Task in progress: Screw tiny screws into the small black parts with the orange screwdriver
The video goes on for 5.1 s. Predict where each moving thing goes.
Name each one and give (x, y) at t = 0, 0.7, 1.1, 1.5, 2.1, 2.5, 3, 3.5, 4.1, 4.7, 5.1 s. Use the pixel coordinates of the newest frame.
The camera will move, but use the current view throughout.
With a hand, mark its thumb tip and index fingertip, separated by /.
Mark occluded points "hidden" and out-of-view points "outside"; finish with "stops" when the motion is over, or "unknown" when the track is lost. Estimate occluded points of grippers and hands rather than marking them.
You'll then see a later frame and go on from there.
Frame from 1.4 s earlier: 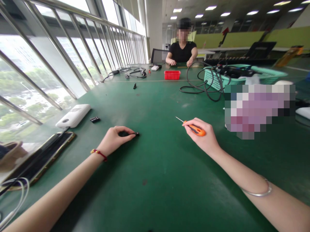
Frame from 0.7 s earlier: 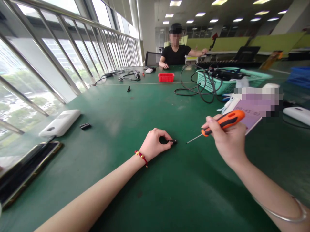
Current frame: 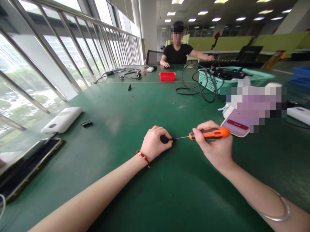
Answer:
orange screwdriver: (206, 134) (206, 138) (206, 142) (203, 131) (205, 130) (205, 141) (204, 143) (204, 144) stops
right hand: (193, 130)/(197, 135) (192, 132)/(199, 124) (191, 135)/(202, 120) (192, 137)/(204, 118) (190, 135)/(206, 114) (190, 136)/(193, 128) (190, 136)/(199, 125) (189, 136)/(197, 124) (186, 139)/(189, 128) (188, 138)/(190, 130) (187, 139)/(189, 132)

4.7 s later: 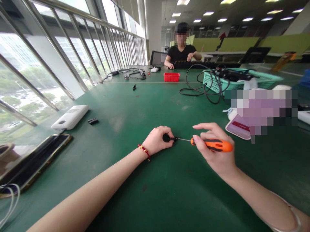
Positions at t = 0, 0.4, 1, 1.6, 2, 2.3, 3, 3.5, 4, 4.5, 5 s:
orange screwdriver: (208, 144) (208, 145) (208, 143) (202, 146) (197, 140) (200, 140) (196, 147) (195, 150) (194, 153) (195, 151) (194, 151)
right hand: (193, 137)/(195, 130) (192, 139)/(194, 132) (195, 140)/(198, 144) (190, 143)/(193, 145) (189, 141)/(192, 129) (189, 140)/(191, 129) (186, 143)/(189, 128) (184, 147)/(189, 128) (181, 152)/(184, 133) (182, 151)/(187, 130) (183, 150)/(189, 129)

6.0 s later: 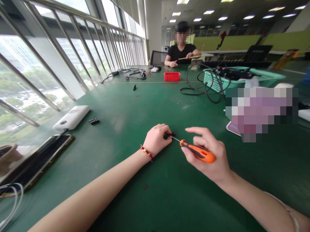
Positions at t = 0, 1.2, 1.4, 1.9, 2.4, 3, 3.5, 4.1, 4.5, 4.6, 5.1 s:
orange screwdriver: (195, 150) (193, 131) (187, 134) (186, 134) (186, 135) (188, 132) (186, 136) (189, 133) (193, 130) (192, 131) (190, 133)
small black plastic part: (170, 135) (169, 135) (169, 135) (170, 135) (173, 136) (174, 135) (173, 138) (173, 136) (173, 136) (171, 137) (115, 135)
left hand: (169, 137)/(170, 137) (171, 137)/(172, 136) (171, 137)/(171, 136) (174, 136)/(173, 135) (175, 138)/(175, 137) (175, 137)/(175, 136) (175, 140)/(176, 139) (174, 138)/(175, 137) (173, 141)/(175, 140) (171, 141)/(172, 140) (117, 140)/(115, 138)
right hand: (183, 149)/(186, 133) (187, 133)/(184, 130) (184, 136)/(181, 134) (184, 137)/(180, 133) (181, 138)/(178, 135) (184, 136)/(180, 133) (181, 140)/(179, 137) (184, 136)/(181, 134) (189, 131)/(185, 131) (188, 132)/(184, 132) (187, 135)/(183, 135)

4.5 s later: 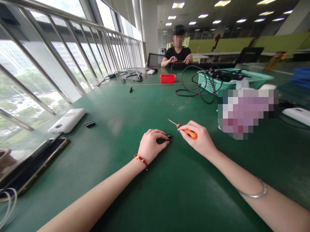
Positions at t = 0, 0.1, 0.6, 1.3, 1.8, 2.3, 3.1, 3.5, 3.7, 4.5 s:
orange screwdriver: (186, 131) (186, 132) (184, 133) (183, 134) (183, 134) (183, 134) (179, 136) (182, 133) stops
small black plastic part: (168, 137) (166, 137) (110, 137) (102, 142) (102, 141) (102, 141) (162, 142) (171, 139) stops
left hand: (168, 142)/(169, 141) (166, 142)/(167, 141) (113, 142)/(111, 140) (101, 141)/(98, 139) (103, 143)/(101, 141) (104, 145)/(102, 141) (163, 144)/(162, 143) (173, 142)/(174, 141) stops
right hand: (182, 131)/(179, 132) (182, 132)/(178, 133) (181, 135)/(177, 135) (179, 136)/(176, 136) (179, 136)/(176, 136) (179, 137)/(176, 136) (177, 139)/(174, 138) (179, 138)/(179, 136) (178, 140)/(178, 138) (181, 137)/(177, 135)

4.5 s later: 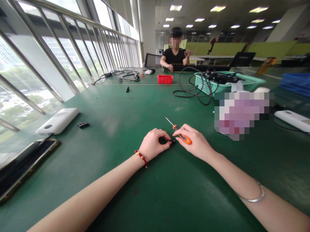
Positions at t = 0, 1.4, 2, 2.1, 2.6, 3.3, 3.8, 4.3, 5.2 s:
orange screwdriver: (181, 135) (200, 135) (199, 135) (198, 135) (197, 132) (199, 139) (199, 138) (199, 139) (194, 131)
right hand: (178, 139)/(175, 137) (189, 132)/(192, 135) (188, 133)/(192, 136) (188, 133)/(191, 136) (188, 135)/(196, 119) (188, 132)/(189, 129) (190, 132)/(190, 127) (188, 133)/(190, 124) (186, 136)/(202, 111)

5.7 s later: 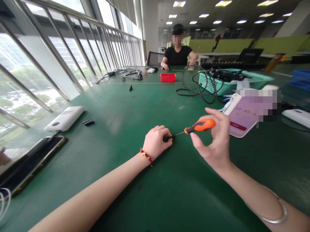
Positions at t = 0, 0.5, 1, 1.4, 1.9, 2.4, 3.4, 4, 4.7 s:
orange screwdriver: (198, 127) (200, 131) (201, 131) (202, 137) (202, 137) (202, 138) (202, 138) (201, 138) (201, 144)
right hand: (190, 134)/(205, 111) (190, 134)/(203, 113) (189, 133)/(204, 109) (190, 132)/(191, 123) (191, 131)/(192, 126) (191, 132)/(193, 124) (190, 134)/(193, 126) (189, 133)/(190, 128) (191, 138)/(196, 145)

